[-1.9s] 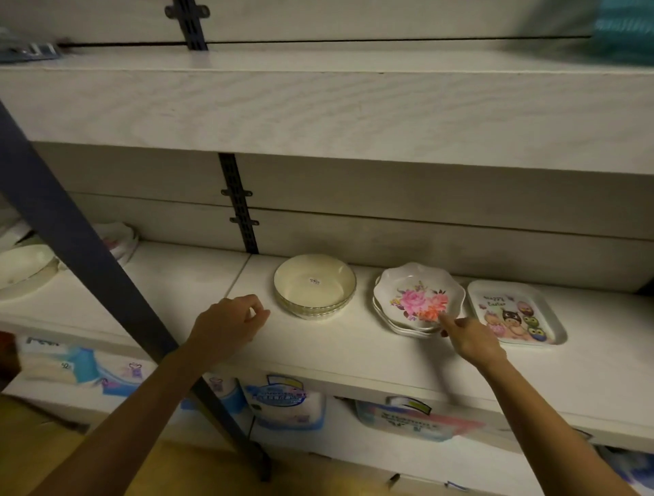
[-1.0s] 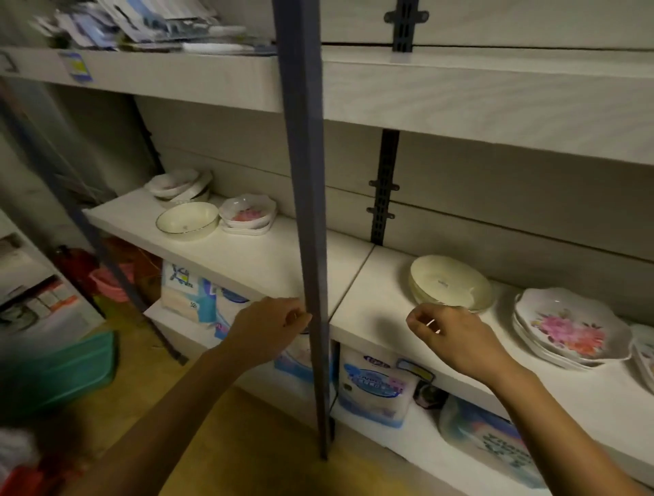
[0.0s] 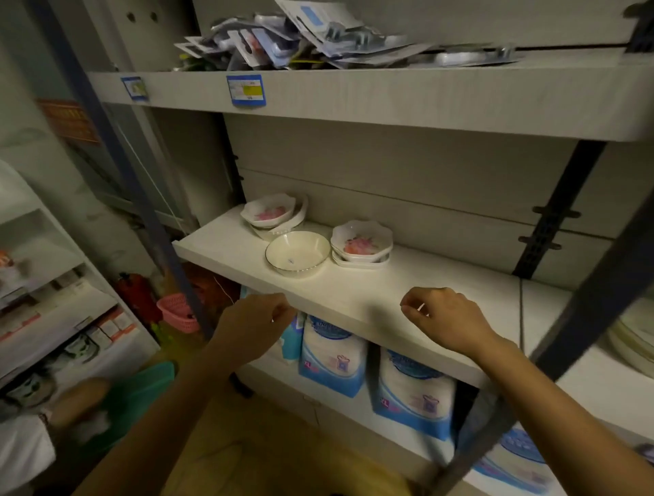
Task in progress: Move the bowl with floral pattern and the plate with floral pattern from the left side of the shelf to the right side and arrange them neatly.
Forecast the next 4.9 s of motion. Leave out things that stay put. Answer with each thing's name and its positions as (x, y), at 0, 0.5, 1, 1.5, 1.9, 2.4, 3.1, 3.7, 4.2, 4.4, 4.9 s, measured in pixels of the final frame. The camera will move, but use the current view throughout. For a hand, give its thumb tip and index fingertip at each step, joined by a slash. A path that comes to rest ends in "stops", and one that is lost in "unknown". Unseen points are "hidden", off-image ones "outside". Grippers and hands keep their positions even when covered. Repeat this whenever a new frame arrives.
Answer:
cream round bowl: (298, 253) (298, 253) (298, 253) (298, 253) (299, 253) (304, 252) (413, 336) (603, 459) outside outside outside
scalloped plate with pink flowers: (362, 240) (362, 240) (365, 242) (374, 237) (389, 256) (398, 294) (581, 480) outside outside outside outside
left hand: (291, 304)/(283, 311) (274, 251)/(266, 257) (259, 233)/(246, 235) (258, 236)/(245, 249) (270, 253)/(260, 259) (271, 244)/(262, 252) (366, 306)/(347, 319) (543, 415)/(524, 437) outside/(649, 420) outside outside
right hand: (403, 300)/(399, 300) (382, 252)/(388, 263) (375, 250)/(383, 259) (386, 237)/(379, 249) (393, 265)/(379, 275) (390, 306)/(375, 318) outside outside outside outside outside

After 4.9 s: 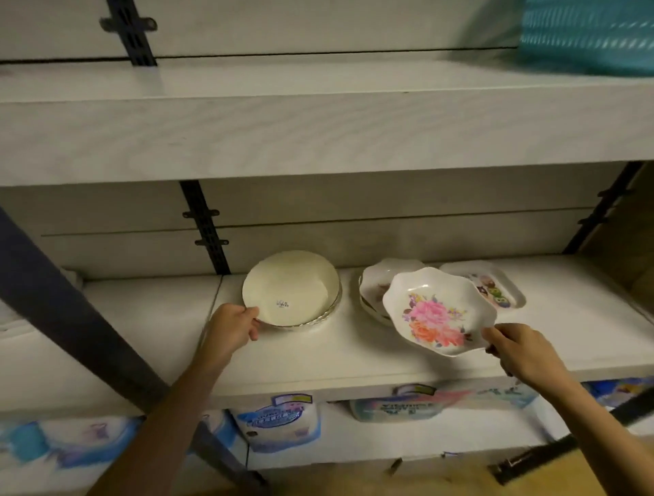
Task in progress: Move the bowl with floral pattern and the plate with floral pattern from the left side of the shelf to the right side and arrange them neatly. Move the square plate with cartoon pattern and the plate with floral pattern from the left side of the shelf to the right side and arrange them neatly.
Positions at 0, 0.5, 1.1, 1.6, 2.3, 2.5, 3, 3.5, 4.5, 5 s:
scalloped plate with pink flowers: (439, 311) (422, 285) (401, 287) (394, 282) stops
scalloped plate with multicolored bouquet: (46, 295) (46, 295) (46, 295) (46, 295) (46, 295) (46, 295) (46, 295) (46, 295) (53, 297) (65, 331)
square Happy Easter cartoon plate: hidden hidden hidden hidden hidden hidden hidden (19, 318) (19, 318) (34, 305)
left hand: (256, 308)/(261, 328) (271, 289)/(260, 313) (267, 309)/(254, 332) (251, 368)/(236, 394) outside outside outside outside outside outside
right hand: (483, 330)/(482, 352) (462, 298)/(463, 317) (430, 278)/(448, 288) (359, 321)/(362, 319) (113, 446)/(125, 422) (1, 465)/(20, 437) outside (6, 308)/(33, 323) (36, 309)/(46, 328) (54, 349)/(47, 365)

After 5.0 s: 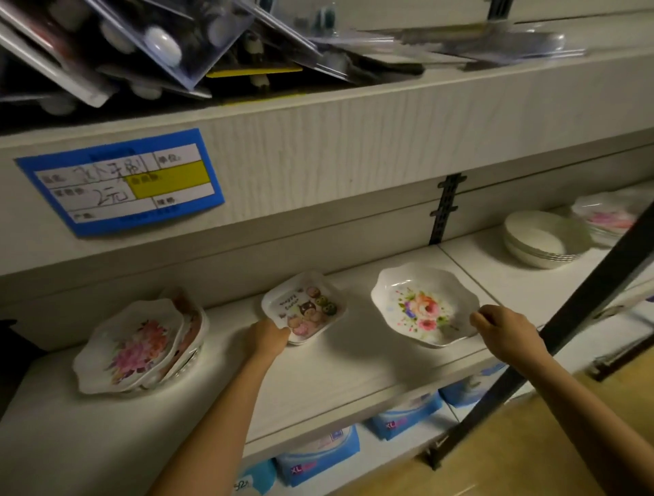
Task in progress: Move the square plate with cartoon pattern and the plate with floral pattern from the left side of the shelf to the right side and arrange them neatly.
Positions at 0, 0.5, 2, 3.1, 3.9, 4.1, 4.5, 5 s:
scalloped plate with multicolored bouquet: (424, 304) (417, 306) outside outside (621, 202) (613, 207) stops
square Happy Easter cartoon plate: (304, 306) (296, 305) (649, 394) outside outside (645, 239) (648, 216) outside
left hand: (285, 327)/(274, 333) (265, 314)/(263, 327) (624, 407)/(607, 432) outside outside (647, 258)/outside (648, 226)/outside outside
right hand: (466, 311)/(467, 326) (459, 313)/(460, 329) outside outside outside/(653, 205) (652, 192)/(646, 205) outside outside

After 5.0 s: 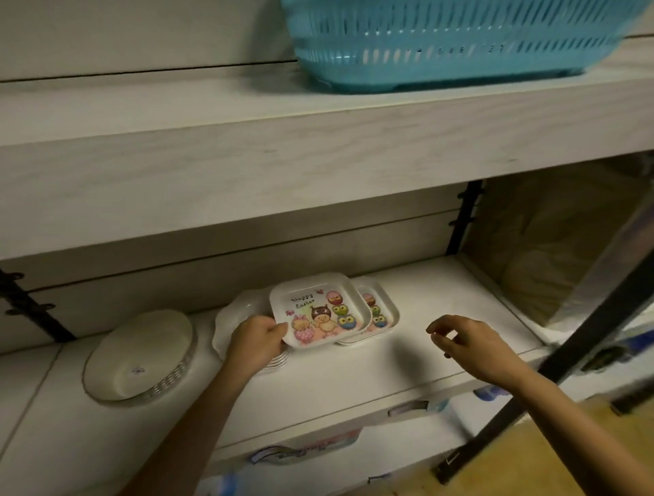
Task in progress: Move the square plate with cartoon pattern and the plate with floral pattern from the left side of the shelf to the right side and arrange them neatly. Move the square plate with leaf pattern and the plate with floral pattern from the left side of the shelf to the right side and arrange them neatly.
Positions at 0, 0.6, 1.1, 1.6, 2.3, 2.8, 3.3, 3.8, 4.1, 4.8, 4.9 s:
square Happy Easter cartoon plate: (321, 310) (359, 306) stops
left hand: (284, 323)/(285, 344) (323, 294)/(313, 311) (263, 349)/(255, 360) outside outside outside outside outside outside outside outside
right hand: (430, 332)/(423, 328) (449, 314)/(441, 311) (373, 322)/(369, 326) (193, 427)/(193, 422) outside outside outside outside outside outside outside

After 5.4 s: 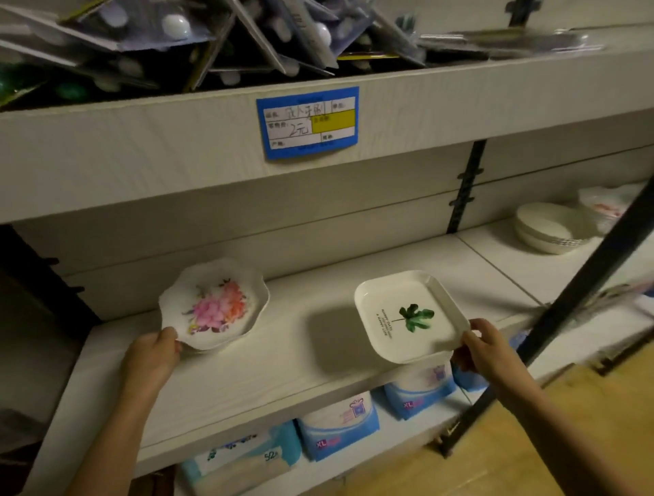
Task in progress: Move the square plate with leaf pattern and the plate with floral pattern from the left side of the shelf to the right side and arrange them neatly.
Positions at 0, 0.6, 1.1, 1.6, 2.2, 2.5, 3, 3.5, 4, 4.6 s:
square plate with green leaf: (411, 316) (621, 350) outside outside outside outside outside outside outside outside
scalloped plate with pink flowers: (214, 303) (441, 314) (604, 334) outside (619, 250) (623, 244) (617, 216) (594, 210) stops
left hand: (170, 333)/(181, 351) (412, 313)/(415, 337) (595, 334)/(613, 359) outside (637, 244)/outside (652, 242)/outside outside (629, 197)/(647, 213) outside outside
right hand: (462, 328)/(455, 329) outside outside outside outside outside outside outside outside outside

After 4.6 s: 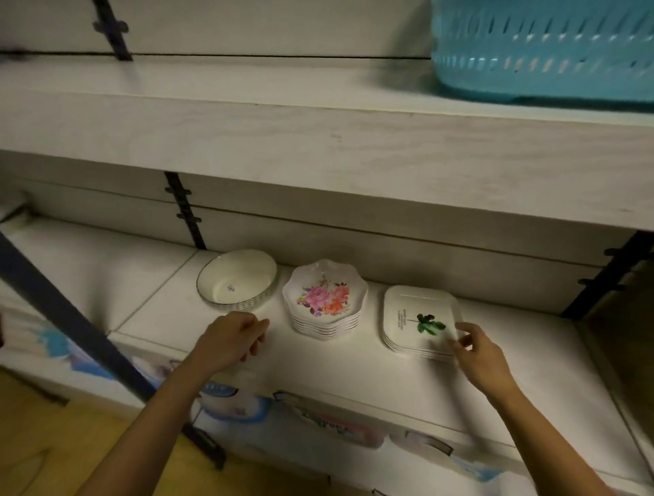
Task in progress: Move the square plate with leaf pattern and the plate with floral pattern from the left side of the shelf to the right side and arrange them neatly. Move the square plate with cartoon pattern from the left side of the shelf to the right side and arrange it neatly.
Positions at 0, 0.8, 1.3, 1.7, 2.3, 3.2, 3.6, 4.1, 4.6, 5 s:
square plate with green leaf: (421, 319) (370, 335) hidden hidden hidden hidden hidden hidden hidden hidden
left hand: (267, 318)/(262, 343) (63, 368)/(65, 376) outside outside outside outside outside outside outside outside
right hand: (447, 335)/(454, 323) (219, 340)/(218, 332) outside outside outside outside outside outside outside outside

